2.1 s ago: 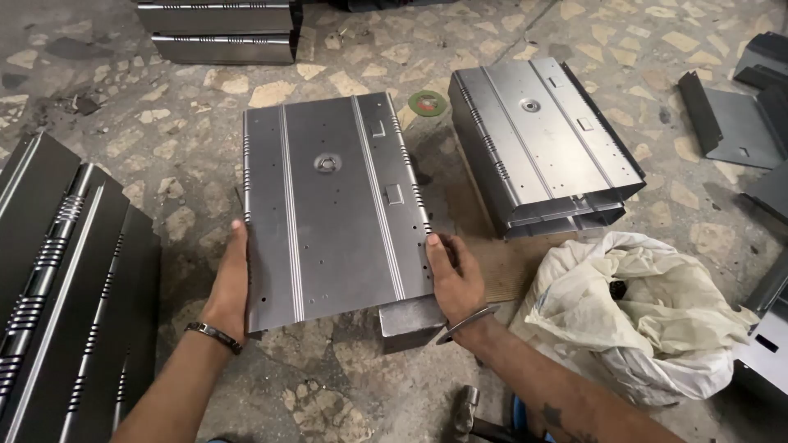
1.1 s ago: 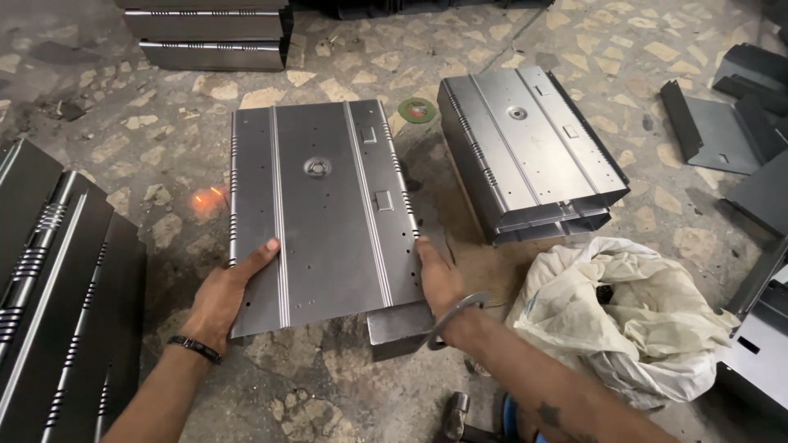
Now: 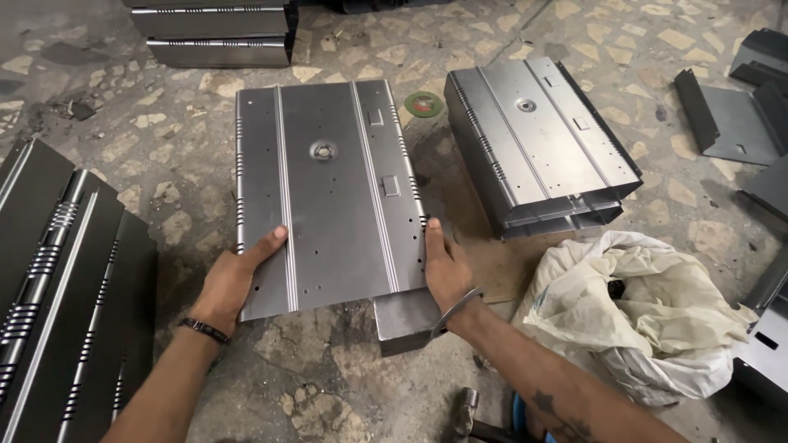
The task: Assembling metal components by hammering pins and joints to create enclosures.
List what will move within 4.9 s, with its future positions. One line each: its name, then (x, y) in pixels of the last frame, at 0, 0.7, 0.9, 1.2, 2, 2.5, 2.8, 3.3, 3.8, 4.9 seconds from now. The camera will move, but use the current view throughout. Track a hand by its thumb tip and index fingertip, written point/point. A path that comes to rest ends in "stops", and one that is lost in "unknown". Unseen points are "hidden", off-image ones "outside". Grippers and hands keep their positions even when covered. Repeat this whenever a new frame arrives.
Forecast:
black-handled hammer: (480, 426) (480, 426) (480, 426) (480, 426) (480, 426) (480, 426) (480, 426) (480, 426) (461, 388) (558, 180)
right hand: (433, 222)/(428, 239) (432, 220)/(421, 237) (432, 219)/(421, 238) (432, 220)/(419, 240) (430, 222)/(423, 230) (432, 221)/(424, 232) (430, 220)/(413, 237) (467, 320)/(467, 325) (464, 418)/(465, 395) (535, 276)/(533, 283)

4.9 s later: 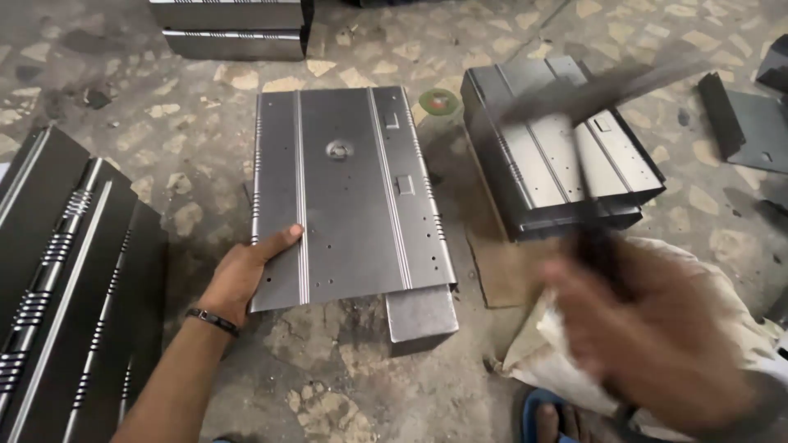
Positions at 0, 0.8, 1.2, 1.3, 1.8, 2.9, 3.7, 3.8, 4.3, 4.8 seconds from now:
ribbed metal enclosure panel: (346, 193) (349, 194) (346, 193) (348, 195) (347, 195) (350, 196) (348, 196) (350, 195) (365, 197) (386, 183)
black-handled hammer: (585, 185) (685, 223) (656, 167) (596, 229) (505, 282) (470, 244) (501, 239) (523, 244) (559, 309) (559, 309)
left hand: (296, 232)/(299, 251) (300, 231)/(301, 255) (295, 231)/(301, 249) (296, 233)/(298, 249) (296, 232)/(302, 248) (297, 233)/(303, 247) (297, 233)/(302, 251) (299, 232)/(302, 255) (318, 219)/(315, 245) (333, 198)/(340, 219)
right hand: (557, 282)/(553, 289) (531, 309)/(554, 319) (564, 286)/(583, 287) (543, 299)/(561, 293) (502, 328)/(525, 325) (488, 274)/(509, 263) (492, 298)/(525, 303) (506, 291)/(534, 300) (584, 268)/(589, 268) (620, 316)/(619, 307)

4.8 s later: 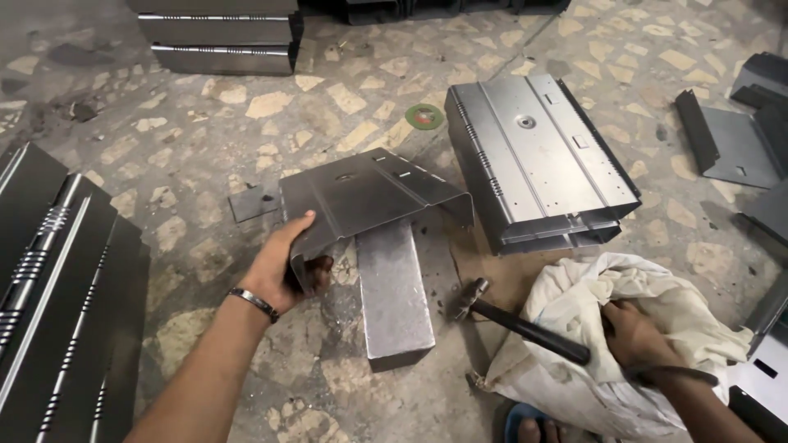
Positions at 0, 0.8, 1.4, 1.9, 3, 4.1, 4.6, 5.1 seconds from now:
ribbed metal enclosure panel: (367, 197) (366, 197) (367, 197) (364, 196) (382, 225) (389, 230) stops
left hand: (312, 213)/(321, 233) (312, 210)/(315, 232) (311, 209)/(318, 233) (310, 208)/(316, 229) (321, 264)/(321, 274) (330, 278)/(324, 267) (330, 276)/(332, 276) (341, 273)/(341, 304)
right hand: (602, 325)/(602, 316) (629, 307)/(633, 301) (378, 282)/(381, 271) (373, 289)/(379, 265) (485, 262)/(472, 268) (487, 283)/(474, 271) (488, 283)/(476, 270) (485, 281)/(474, 276)

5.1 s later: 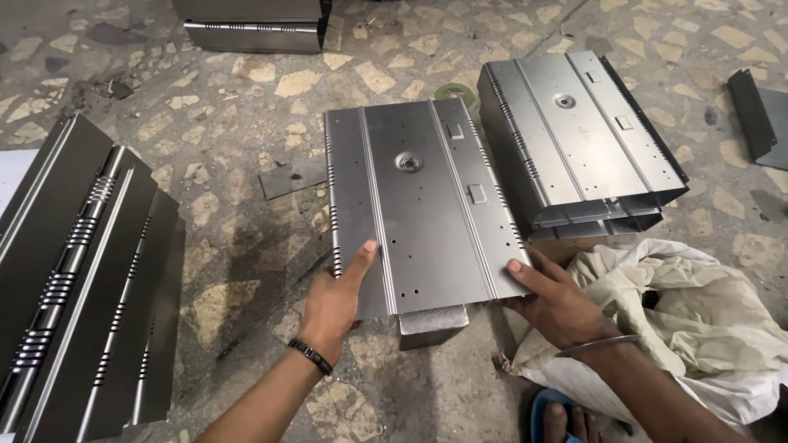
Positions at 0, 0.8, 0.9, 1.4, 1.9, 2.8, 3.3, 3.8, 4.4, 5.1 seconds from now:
black-handled hammer: hidden (539, 300) (549, 307) (500, 204) (480, 224) (438, 264) (461, 269) (551, 288) (554, 337) (554, 337)
left hand: (372, 245)/(369, 278) (371, 250)/(373, 272) (370, 247)/(375, 267) (371, 245)/(366, 266) (370, 240)/(366, 264) (370, 242)/(359, 279) (372, 243)/(369, 278) (370, 242)/(371, 281) (358, 250)/(366, 265) (354, 248)/(374, 256)
right hand: (514, 260)/(502, 256) (534, 312)/(546, 311) (542, 294)/(542, 305) (505, 275)/(521, 284) (597, 251)/(575, 268) (486, 331)/(502, 330) (484, 337)/(509, 345) (548, 295)/(561, 288) (633, 251)/(635, 249) (642, 309)/(644, 299)

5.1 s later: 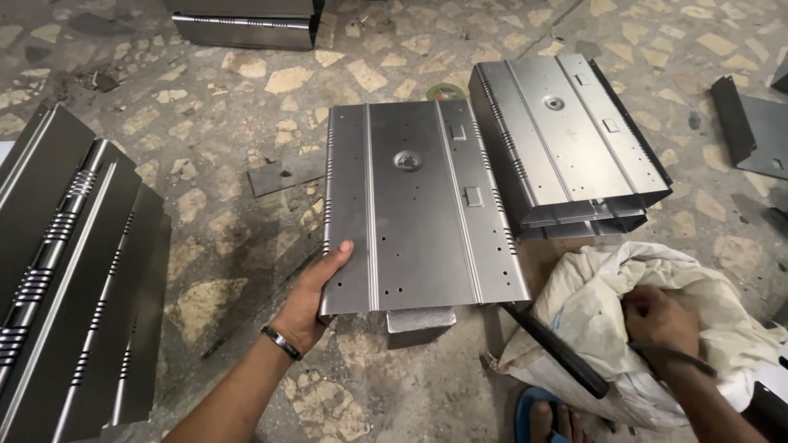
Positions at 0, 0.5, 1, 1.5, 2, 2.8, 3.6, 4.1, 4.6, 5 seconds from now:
ribbed metal enclosure panel: (416, 203) (416, 203) (414, 181) (399, 180) (391, 179) (412, 198) (416, 207) stops
left hand: (344, 247)/(364, 255) (344, 244)/(364, 257) (351, 192)/(345, 220) (328, 192)/(326, 218) (326, 191)/(329, 220) (343, 239)/(345, 254) (353, 259)/(358, 252) (352, 257)/(359, 255) (353, 258)/(359, 254) (354, 250)/(366, 260)
right hand: (626, 310)/(628, 300) (626, 256)/(635, 250) (406, 317)/(409, 313) (382, 247)/(388, 240) (423, 182)/(432, 182) (508, 232)/(510, 239) (510, 258)/(501, 251) (510, 257)/(501, 247) (509, 257)/(502, 247) (507, 266)/(507, 248)

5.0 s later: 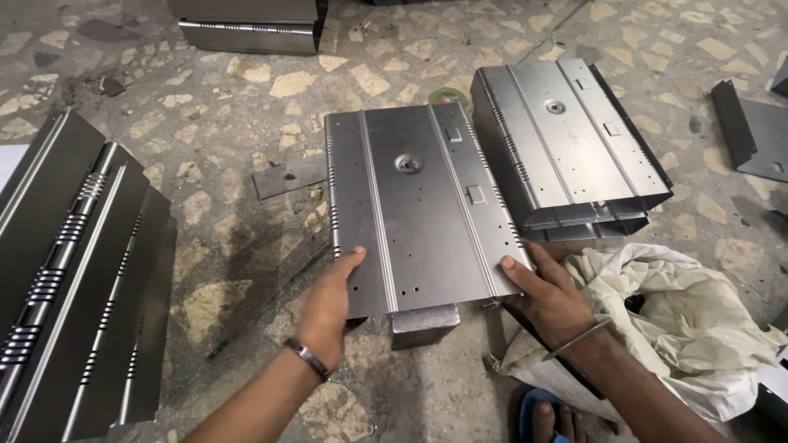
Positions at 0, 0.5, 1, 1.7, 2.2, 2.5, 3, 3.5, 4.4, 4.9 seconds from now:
ribbed metal enclosure panel: (419, 207) (427, 199) (433, 201) stops
black-handled hammer: (537, 337) (537, 337) (537, 337) (508, 350) (637, 212) hidden (421, 251) (409, 256) (439, 231) (471, 216)
left hand: (358, 250)/(370, 260) (372, 253)/(368, 259) (377, 254)/(362, 261) (377, 250)/(372, 263) (367, 247)/(359, 257) (369, 245)/(353, 258) (371, 247)/(368, 261) stops
right hand: (510, 267)/(511, 249) (531, 259)/(526, 247) (537, 307)/(543, 300) (494, 352)/(501, 346) (633, 254)/(597, 238) (491, 314)/(500, 319) (465, 292)/(484, 301) (471, 293)/(493, 308) (477, 297)/(490, 288) (486, 285)/(494, 280)

